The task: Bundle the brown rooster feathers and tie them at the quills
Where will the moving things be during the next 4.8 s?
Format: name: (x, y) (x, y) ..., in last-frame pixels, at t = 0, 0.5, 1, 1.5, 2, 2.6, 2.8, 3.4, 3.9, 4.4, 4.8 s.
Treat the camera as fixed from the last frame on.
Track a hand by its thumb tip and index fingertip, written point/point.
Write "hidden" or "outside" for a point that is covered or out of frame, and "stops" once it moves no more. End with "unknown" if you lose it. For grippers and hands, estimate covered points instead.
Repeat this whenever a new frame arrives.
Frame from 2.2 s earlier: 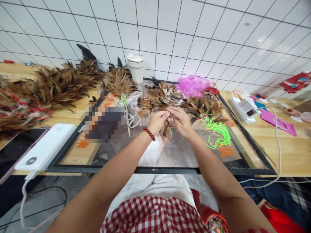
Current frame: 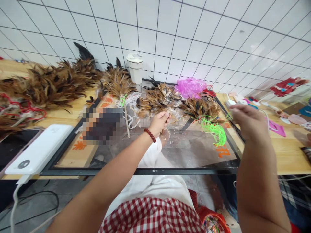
bundle of brown rooster feathers: (165, 129) (167, 128) (161, 122) (168, 127) (167, 131) (166, 130) (166, 130) (164, 122) (169, 124) (167, 119) (174, 131)
neon green string piece: (183, 126) (189, 128) (172, 115) (173, 118) (176, 116) (174, 117) (173, 117) (172, 118) (172, 120) (172, 120) (174, 128)
left hand: (171, 111)/(171, 117) (176, 112)/(174, 118) (165, 107)/(165, 112) (174, 116)/(173, 122) (178, 115)/(175, 122) (177, 116)/(175, 124) (176, 117)/(174, 125) (168, 114)/(168, 122) (173, 118)/(173, 127) (167, 117)/(167, 125) (175, 129)/(174, 136)
right hand: (238, 106)/(236, 107) (192, 115)/(192, 117) (180, 116)/(179, 119) (175, 118)/(172, 115) (178, 115)/(174, 112) (174, 118)/(172, 116) (174, 117)/(173, 120) (173, 119)/(171, 114) (173, 118)/(171, 120) (177, 119)/(173, 120) (174, 121)/(172, 123)

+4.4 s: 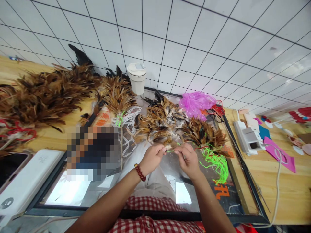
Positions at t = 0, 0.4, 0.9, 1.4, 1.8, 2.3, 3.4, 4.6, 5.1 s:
bundle of brown rooster feathers: (166, 150) (172, 168) (165, 149) (169, 154) (165, 150) (162, 159) (172, 160) (167, 156) (166, 157)
neon green string piece: (171, 151) (172, 164) (169, 151) (173, 152) (165, 141) (168, 146) (171, 151) (170, 148) (172, 149)
left hand: (167, 148)/(165, 156) (173, 166)/(171, 175) (167, 148)/(167, 155) (171, 155)/(171, 161) (168, 146)/(168, 148) (170, 148)/(170, 150) (173, 155)/(172, 163) (172, 155)/(171, 159) (169, 156)/(172, 155)
right hand: (177, 152)/(173, 152) (173, 156)/(171, 158) (171, 157)/(170, 158) (176, 156)/(173, 149) (173, 153)/(171, 154) (174, 153)/(173, 154) (174, 153)/(173, 149) (173, 153)/(173, 156) (173, 153)/(174, 157)

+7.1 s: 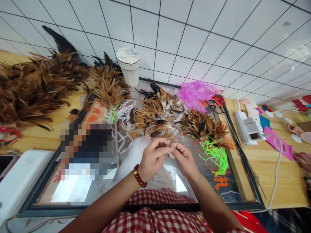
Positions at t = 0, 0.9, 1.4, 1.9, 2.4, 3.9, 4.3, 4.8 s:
bundle of brown rooster feathers: (169, 152) (167, 145) (174, 142) (210, 135) hidden hidden hidden hidden
neon green string piece: (170, 143) (165, 142) (171, 148) (207, 151) hidden hidden hidden hidden
small bunch of brown feathers: hidden hidden hidden hidden (151, 137) (167, 145) (165, 144) (168, 145)
left hand: (167, 150)/(174, 150) (159, 142)/(161, 145) (166, 148)/(169, 149) (166, 147)/(168, 145) (154, 137)/(151, 133) (168, 147)/(170, 150) (167, 143)/(168, 151) (169, 144)/(169, 155)
right hand: (171, 148)/(169, 152) (178, 145)/(175, 144) (174, 149)/(170, 146) (211, 136)/(213, 136) (194, 138)/(193, 137) (172, 146)/(168, 141) (173, 145)/(167, 137) (171, 143)/(169, 144)

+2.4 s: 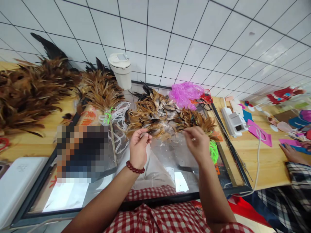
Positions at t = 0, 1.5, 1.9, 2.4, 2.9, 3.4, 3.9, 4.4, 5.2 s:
small bunch of brown feathers: (147, 135) (162, 142) (160, 140) (163, 141) (162, 141) (163, 142) (163, 142) (158, 140) (163, 144)
left hand: (150, 134)/(146, 132) (163, 143)/(165, 146) (162, 140)/(163, 147) (164, 140)/(165, 150) (164, 141)/(164, 151) (164, 142)/(165, 147) (164, 143)/(165, 150) (160, 139)/(162, 141) (164, 143)/(166, 147)
right hand: (186, 133)/(185, 132) (167, 142)/(163, 137) (168, 141)/(162, 134) (165, 139)/(164, 141) (165, 140)/(164, 141) (166, 140)/(165, 136) (169, 138)/(166, 138) (175, 137)/(173, 137) (168, 143)/(166, 135)

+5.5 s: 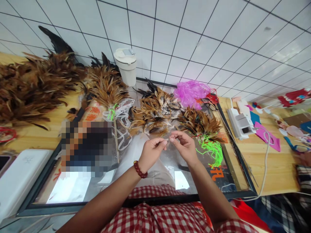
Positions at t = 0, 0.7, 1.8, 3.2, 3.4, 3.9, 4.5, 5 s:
small bunch of brown feathers: (166, 141) (165, 141) (161, 138) (167, 144) (167, 144) (158, 135) (160, 136) (166, 142)
left hand: (168, 141)/(168, 148) (168, 140)/(168, 143) (163, 137)/(164, 145) (170, 145)/(169, 153) (170, 146)/(169, 153) (160, 135)/(161, 137) (160, 136)/(162, 137) (167, 142)/(168, 150)
right hand: (171, 140)/(171, 135) (170, 142)/(168, 142) (181, 135)/(178, 135) (171, 144)/(168, 144) (171, 141)/(168, 142) (178, 136)/(172, 129) (178, 138)/(172, 138) (171, 144)/(167, 141)

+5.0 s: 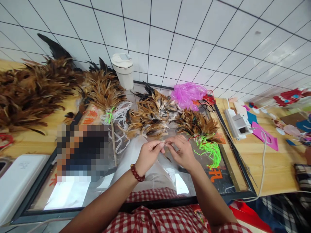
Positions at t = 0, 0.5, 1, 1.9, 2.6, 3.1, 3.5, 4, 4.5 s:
small bunch of brown feathers: (163, 144) (162, 142) (159, 140) (154, 138) (161, 142) (162, 144) (161, 142) (162, 142) (162, 145)
left hand: (164, 144)/(165, 152) (163, 142)/(164, 146) (161, 140)/(162, 141) (156, 137)/(158, 141) (164, 142)/(163, 146) (164, 142)/(162, 149) (162, 141)/(161, 146) (164, 142)/(163, 148) (163, 144)/(163, 148)
right hand: (168, 146)/(164, 143) (173, 142)/(167, 138) (171, 146)/(170, 147) (169, 160)/(168, 161) (165, 145)/(165, 147) (179, 136)/(179, 138) (165, 144)/(167, 143) (162, 147)/(167, 147) (161, 150)/(168, 146)

